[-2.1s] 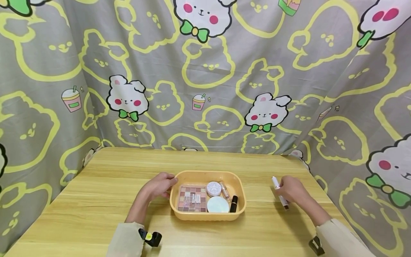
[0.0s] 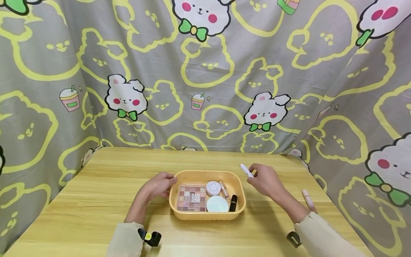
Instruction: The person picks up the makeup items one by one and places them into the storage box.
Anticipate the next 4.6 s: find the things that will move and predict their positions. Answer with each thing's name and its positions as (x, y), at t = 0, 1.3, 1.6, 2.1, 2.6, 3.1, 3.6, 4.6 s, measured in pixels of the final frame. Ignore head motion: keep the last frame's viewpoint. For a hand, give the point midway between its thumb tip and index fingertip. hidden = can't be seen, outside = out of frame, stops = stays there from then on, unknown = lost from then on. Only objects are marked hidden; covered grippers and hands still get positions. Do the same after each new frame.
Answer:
white mascara tube: (251, 177) (224, 186) (219, 188) (208, 191) (203, 196) (200, 198) stops
right hand: (250, 178) (222, 186) (217, 188) (206, 193) (203, 199) (200, 201) (199, 204) (199, 206)

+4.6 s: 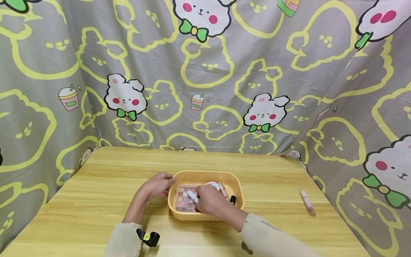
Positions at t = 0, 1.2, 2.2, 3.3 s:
right hand: (198, 207) (203, 196) (243, 171) (275, 182)

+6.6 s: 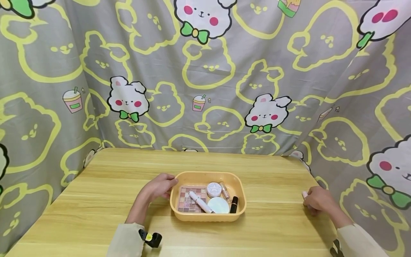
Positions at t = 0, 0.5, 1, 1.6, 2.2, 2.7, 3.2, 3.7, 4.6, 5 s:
pink lip gloss tube: hidden hidden (307, 201) (295, 195) (283, 191) (275, 187) (263, 181) (245, 180) (219, 193) (211, 197)

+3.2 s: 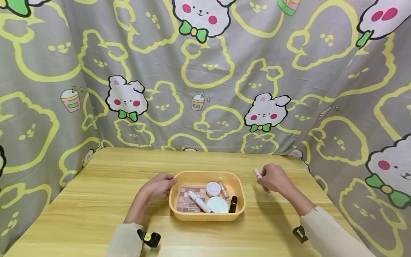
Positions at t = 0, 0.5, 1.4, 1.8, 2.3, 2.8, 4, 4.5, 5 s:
pink lip gloss tube: (262, 181) (245, 180) (219, 192) (210, 196) (208, 199) stops
right hand: (263, 183) (244, 181) (222, 193) (212, 199) (210, 202) (209, 202) (207, 198) (209, 191) (223, 176)

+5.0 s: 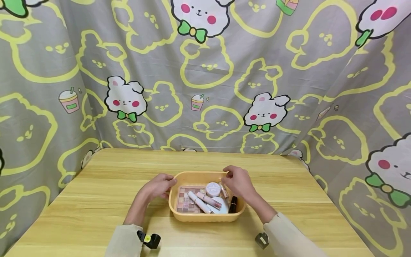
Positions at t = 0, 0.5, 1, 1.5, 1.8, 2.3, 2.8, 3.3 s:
right hand: (223, 176) (237, 174) (238, 180) stops

